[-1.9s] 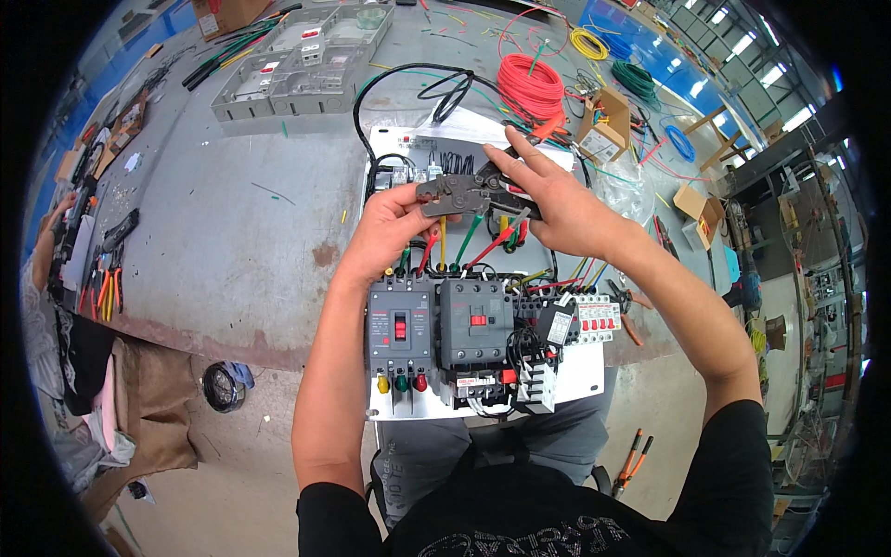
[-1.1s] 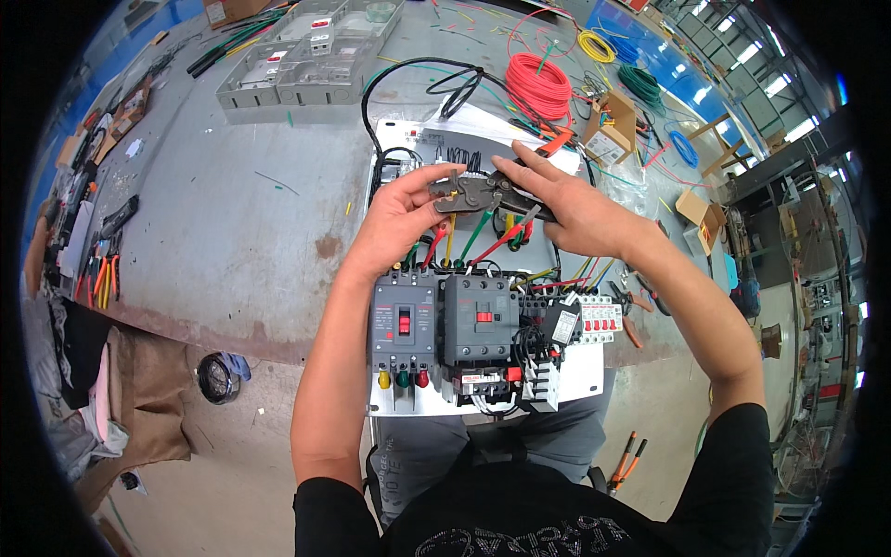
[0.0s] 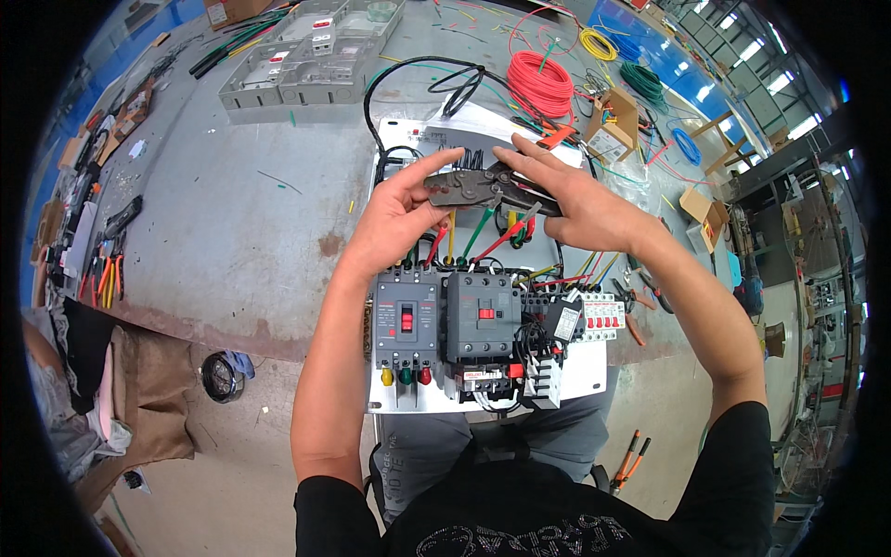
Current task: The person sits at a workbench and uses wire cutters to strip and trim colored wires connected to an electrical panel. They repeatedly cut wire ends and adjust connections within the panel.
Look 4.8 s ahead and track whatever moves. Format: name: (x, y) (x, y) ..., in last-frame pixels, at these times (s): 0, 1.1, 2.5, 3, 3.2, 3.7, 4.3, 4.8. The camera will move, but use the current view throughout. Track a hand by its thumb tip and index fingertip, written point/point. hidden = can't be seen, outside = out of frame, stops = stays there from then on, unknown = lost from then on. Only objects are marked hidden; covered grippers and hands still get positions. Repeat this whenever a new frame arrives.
black crimping pliers with orange-red handles: (496, 188) (665, 84) (618, 104) (623, 118) (621, 123) (612, 147) (626, 238) (587, 210)
left hand: (446, 209)/(456, 151) (653, 94)/(640, 85) (595, 96)/(606, 102) (600, 121)/(612, 117) (602, 131)/(611, 123) (609, 153)/(610, 137) (652, 256)/(645, 218) (573, 172)/(583, 204)
right hand: (553, 218)/(499, 149) (708, 148)/(635, 121) (631, 162)/(679, 67) (653, 163)/(694, 104) (653, 169)/(692, 109) (658, 190)/(684, 128) (647, 301)/(642, 297) (620, 299)/(671, 246)

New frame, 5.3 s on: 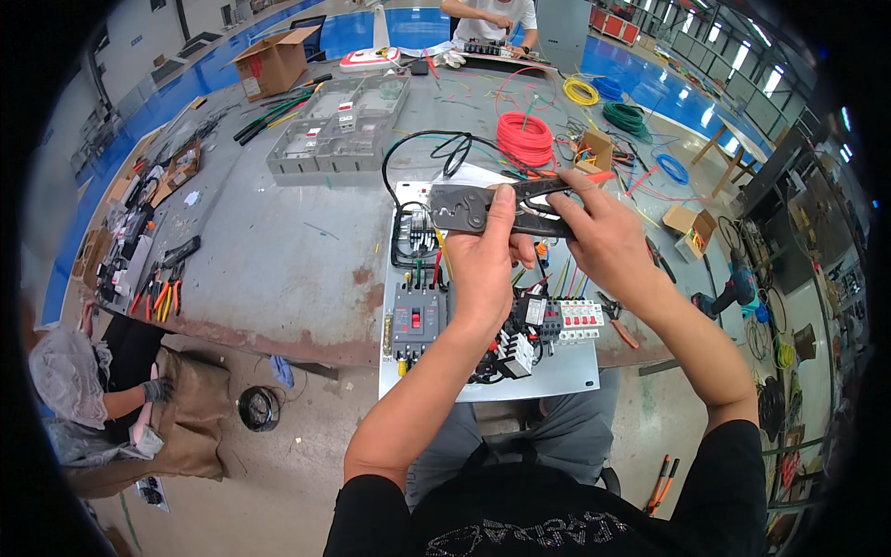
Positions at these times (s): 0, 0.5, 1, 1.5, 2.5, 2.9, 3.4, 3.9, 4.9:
black crimping pliers with orange-red handles: (518, 209) (502, 201) (494, 201) (497, 184) (491, 204) (491, 215) stops
left hand: (504, 190)/(516, 198) (513, 194)/(504, 176) (493, 230)/(480, 193) (435, 240)/(436, 229) (452, 235)/(458, 238) stops
right hand: (573, 234)/(566, 205) (549, 222)/(547, 198) (536, 212)/(533, 191) (538, 206)/(514, 180) (531, 223)/(507, 200) (531, 233)/(509, 210) (532, 234)/(512, 216) stops

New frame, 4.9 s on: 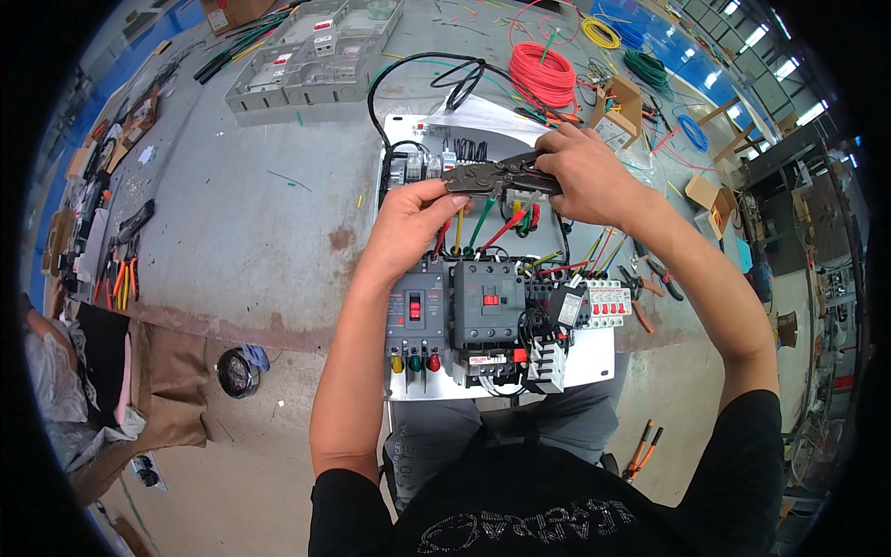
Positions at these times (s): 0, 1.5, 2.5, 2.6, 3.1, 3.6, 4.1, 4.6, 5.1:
black crimping pliers with orange-red handles: (508, 175) (512, 175) hidden hidden hidden hidden (489, 171) (510, 168) (519, 169)
left hand: (462, 200)/(472, 198) (454, 199)/(462, 156) (660, 208)/(611, 141) (650, 211)/(596, 164) (624, 214)/(600, 176) (617, 201)/(599, 174) (641, 200)/(624, 164) (439, 196)/(443, 194) (456, 185)/(465, 191)
right hand: (558, 192)/(544, 173) (549, 193)/(526, 152) (540, 190)/(520, 172) (527, 190)/(510, 171) (521, 205)/(509, 180) (504, 189)/(494, 159) (518, 175)/(520, 153) (543, 173)/(541, 164) (550, 175)/(537, 152)

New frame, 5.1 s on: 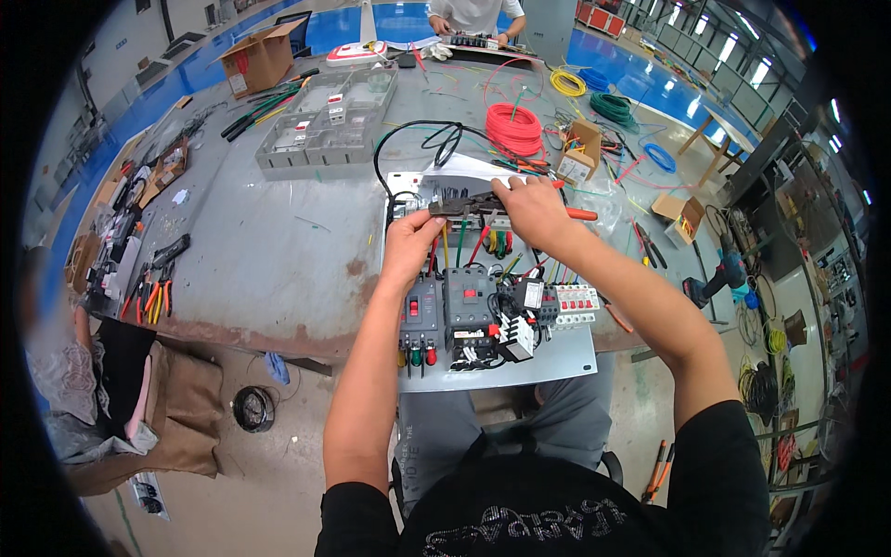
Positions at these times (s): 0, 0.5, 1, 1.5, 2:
black crimping pliers with orange-red handles: (490, 203) (487, 201) (482, 205) (454, 205) (450, 212)
left hand: (441, 218)/(449, 223) (440, 220)/(449, 222) (436, 194)/(428, 183) (592, 237)/(560, 221) (583, 223)/(572, 205)
right hand: (515, 205)/(503, 189) (517, 204)/(513, 185) (517, 210)/(513, 196) (492, 224)/(485, 204) (486, 225)/(485, 210)

